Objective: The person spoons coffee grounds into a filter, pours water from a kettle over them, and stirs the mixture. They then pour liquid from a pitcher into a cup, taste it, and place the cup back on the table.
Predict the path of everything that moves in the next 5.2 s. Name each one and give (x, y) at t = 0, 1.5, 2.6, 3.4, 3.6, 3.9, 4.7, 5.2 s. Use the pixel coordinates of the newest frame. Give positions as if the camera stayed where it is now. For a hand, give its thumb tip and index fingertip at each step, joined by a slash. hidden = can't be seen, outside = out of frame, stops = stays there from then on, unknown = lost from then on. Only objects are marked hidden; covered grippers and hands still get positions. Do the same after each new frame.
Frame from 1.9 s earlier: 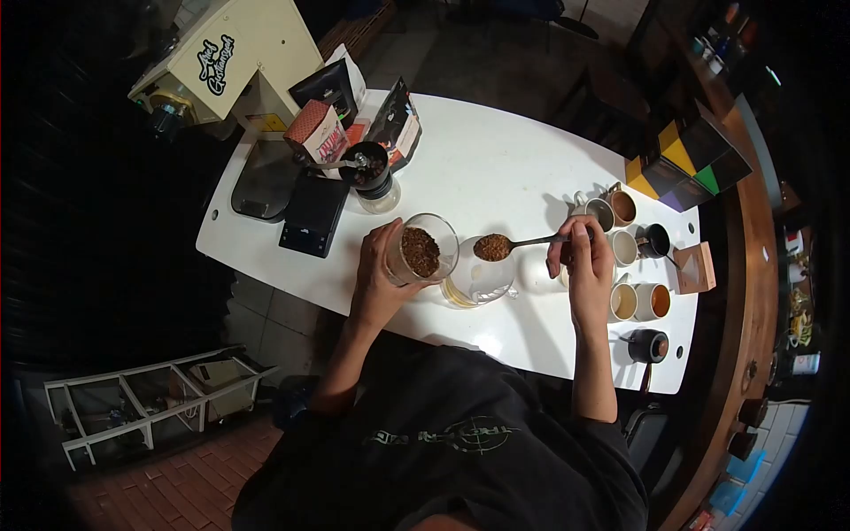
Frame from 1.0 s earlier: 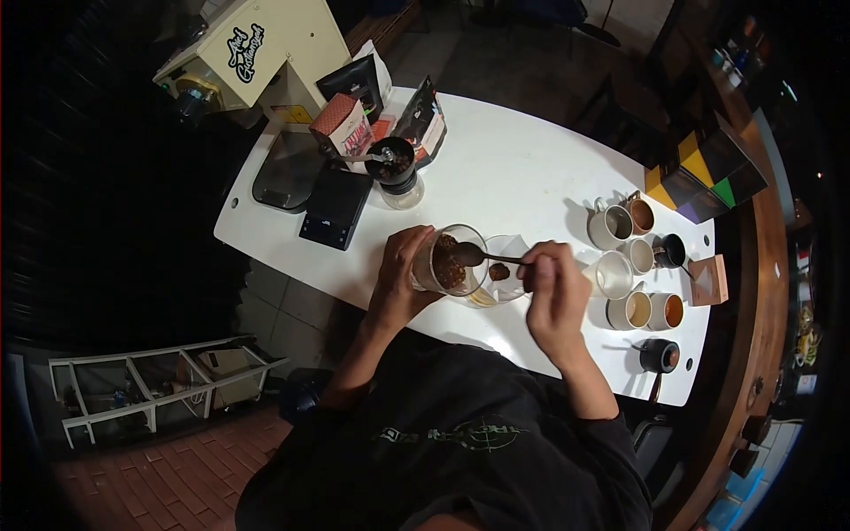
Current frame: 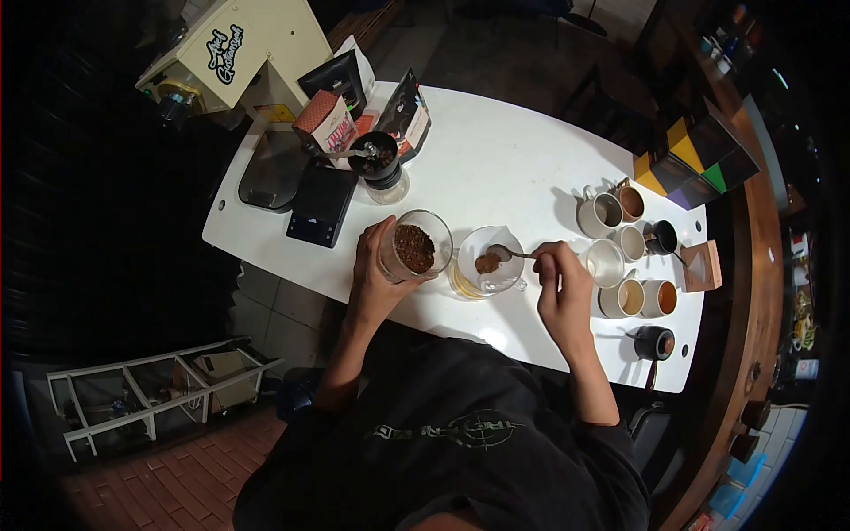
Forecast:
clear glass of coffee grounds: (414, 246) (416, 251) (630, 363) (704, 312) (698, 310) stops
metal spoon: (518, 255) (547, 258) (656, 360) (717, 314) (713, 312) stops
left hand: (430, 276)/(389, 217) (441, 289)/(391, 224) (631, 396)/(644, 334) (612, 361)/(607, 361) (611, 360)/(609, 360) (612, 356)/(609, 358) (604, 345)/(604, 341) (603, 355)/(606, 350)
right hand: (545, 256)/(541, 256) (588, 279)/(579, 275) (648, 408)/(690, 350) (709, 313)/(734, 298) (702, 314)/(727, 298) (697, 315)/(723, 297) (662, 365)/(648, 369) (659, 362)/(648, 372)

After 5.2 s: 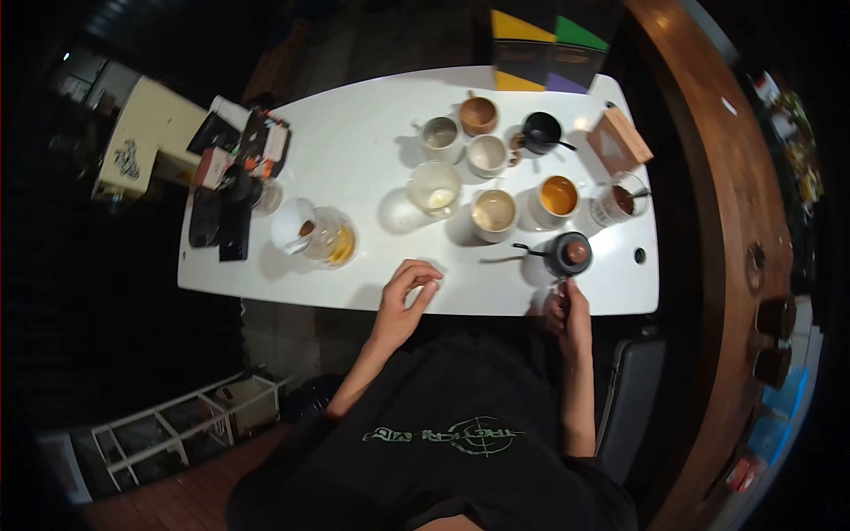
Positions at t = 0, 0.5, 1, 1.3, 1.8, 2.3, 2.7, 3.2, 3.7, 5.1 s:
shiny metal spoon: (566, 145) (566, 145) (566, 145) (566, 145) (566, 145) (561, 141) (563, 116) (301, 154) (298, 224) (319, 221)
black gooseneck kettle: (567, 255) (536, 274) (491, 260) (495, 260) (492, 261) (492, 261) (492, 261) (492, 261) (492, 261) (494, 272)
left hand: (436, 284)/(439, 278) (347, 318)/(348, 317) (318, 310)/(316, 309) (343, 314)/(342, 314) (388, 316)/(386, 319) (363, 330)/(365, 334) (329, 320)/(332, 325) (277, 295)/(280, 298) (286, 273)/(264, 242) (268, 242)/(258, 224)
right hand: (574, 278)/(560, 294) (536, 298)/(521, 314) (489, 283)/(477, 302) (494, 283)/(483, 302) (550, 250)/(560, 260) (561, 140)/(574, 135) (583, 116)/(586, 114) (328, 140)/(329, 144) (302, 212)/(311, 208) (486, 294)/(475, 315)

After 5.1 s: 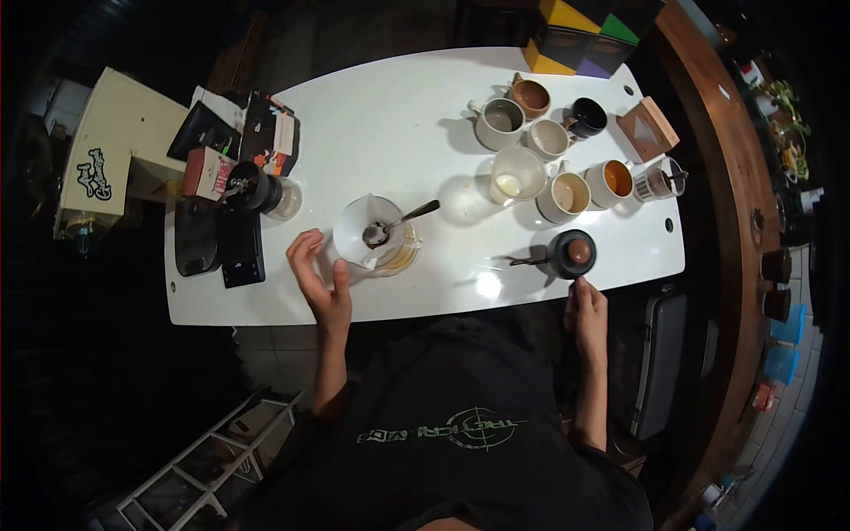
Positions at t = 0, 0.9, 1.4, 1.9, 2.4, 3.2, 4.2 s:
black gooseneck kettle: (571, 255) (460, 115) (426, 116) (443, 120) (445, 121) (408, 114) (404, 125)
left hand: (342, 257)/(316, 235) (342, 286)/(326, 246) (343, 294)/(330, 254) (344, 295)/(331, 255) (342, 297)/(332, 257) (329, 300)/(326, 264) (332, 303)/(335, 263)
right hand: (582, 277)/(572, 300) (461, 145)/(472, 183) (436, 142)/(455, 176) (453, 147)/(478, 173) (457, 146)/(480, 167) (415, 138)/(439, 152) (413, 153)/(434, 160)

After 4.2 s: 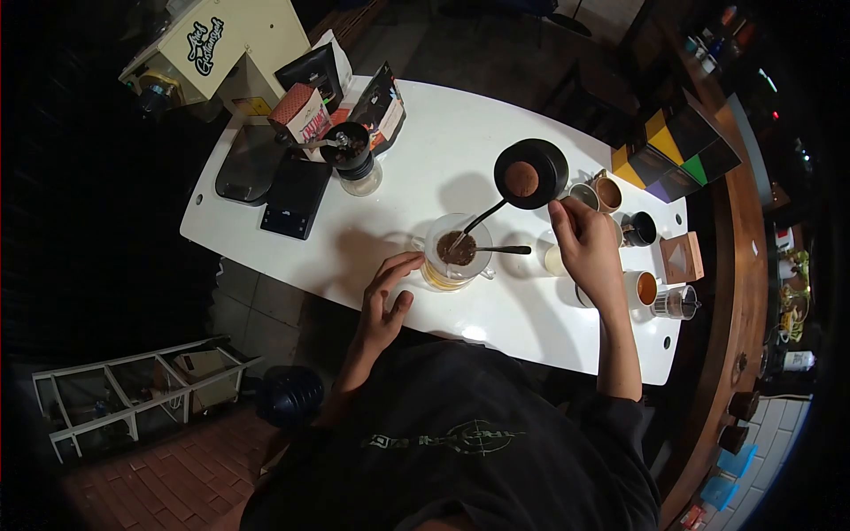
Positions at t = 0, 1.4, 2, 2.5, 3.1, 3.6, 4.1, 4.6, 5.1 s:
black gooseneck kettle: (530, 174) (541, 180) (543, 178) (537, 174) (537, 181) (539, 183) (538, 180) (568, 192) (631, 277)
left hand: (415, 293)/(422, 258) (399, 280)/(407, 273) (397, 281)/(405, 275) (394, 281)/(402, 277) (402, 277)/(399, 274) (400, 279)/(401, 273) (399, 277)/(395, 265) (402, 273)/(397, 269) (399, 287)/(397, 294)
right hand: (552, 205)/(555, 217) (563, 209)/(567, 223) (565, 206)/(569, 221) (558, 203)/(563, 215) (559, 210)/(562, 220) (561, 213)/(562, 223) (558, 210)/(561, 225) (589, 219)/(580, 247) (644, 319)/(624, 331)

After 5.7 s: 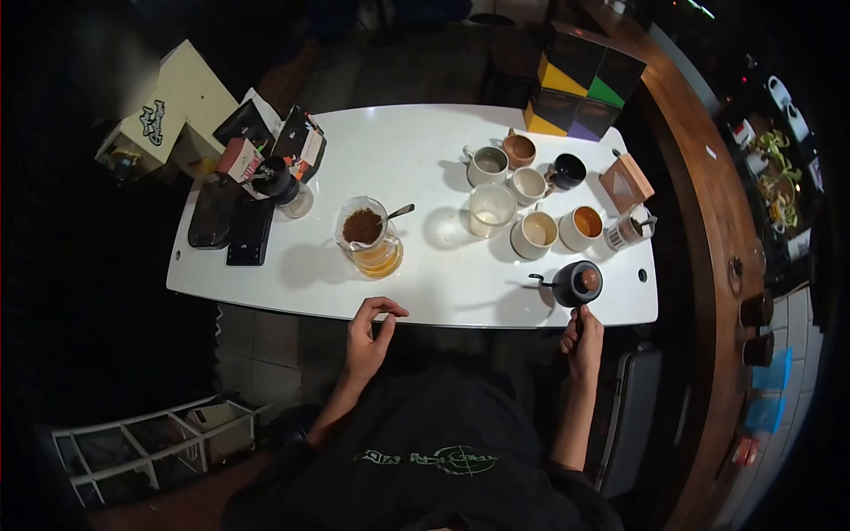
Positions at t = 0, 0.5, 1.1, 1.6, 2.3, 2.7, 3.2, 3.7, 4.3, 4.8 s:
shiny metal spoon: (396, 214) (396, 214) (396, 214) (396, 214) (396, 214) (390, 218) (357, 221) (342, 209) (335, 205) (324, 208)
black gooseneck kettle: (576, 284) (565, 278) (566, 273) stops
left hand: (395, 313)/(396, 308) (427, 345)/(430, 342) (426, 344)/(428, 340) (430, 344)/(433, 344) (352, 267)/(316, 223) (360, 263)/(341, 205) (365, 262)/(356, 220) stops
right hand: (587, 304)/(575, 318) (579, 294)/(572, 310) (579, 288)/(572, 305) (614, 289)/(609, 303) (423, 226)/(425, 246) (397, 206)/(410, 223) (366, 231)/(371, 227) (357, 236)/(361, 221) (355, 239)/(360, 224) (360, 239)/(364, 233)

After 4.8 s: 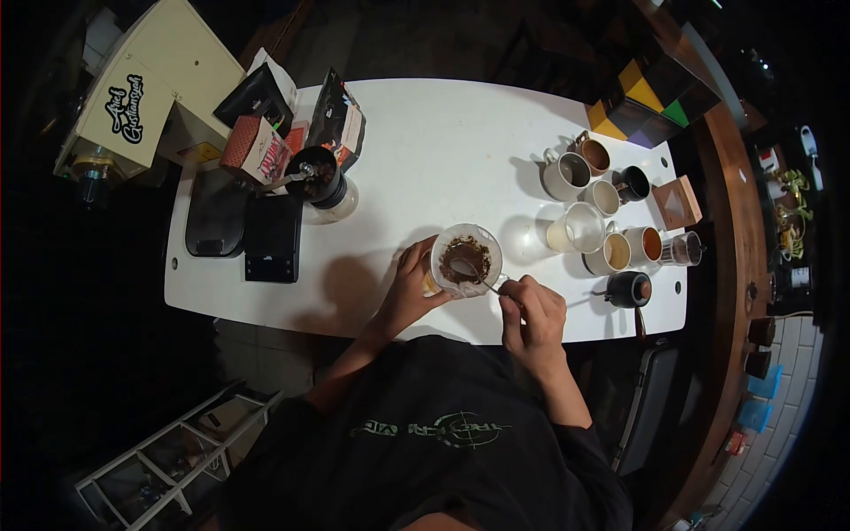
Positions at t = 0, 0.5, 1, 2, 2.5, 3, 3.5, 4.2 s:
shiny metal spoon: (481, 280) (494, 273) (513, 254) stops
black gooseneck kettle: (628, 289) (628, 289) (628, 289) (625, 299) (644, 296) (597, 250) (591, 254) (584, 232)
left hand: (454, 294)/(444, 245) (452, 293)/(442, 243) (452, 293)/(439, 242) (462, 298)/(449, 250) (445, 294)/(444, 262) (454, 304)/(444, 251) (459, 309)/(443, 257) (461, 309)/(446, 259)
right hand: (495, 299)/(505, 294) (505, 270)/(510, 270) (637, 287)/(630, 289) (628, 315)/(616, 328) (654, 335)/(637, 345) (603, 291)/(586, 312) (596, 295)/(582, 311) (587, 273)/(578, 280)

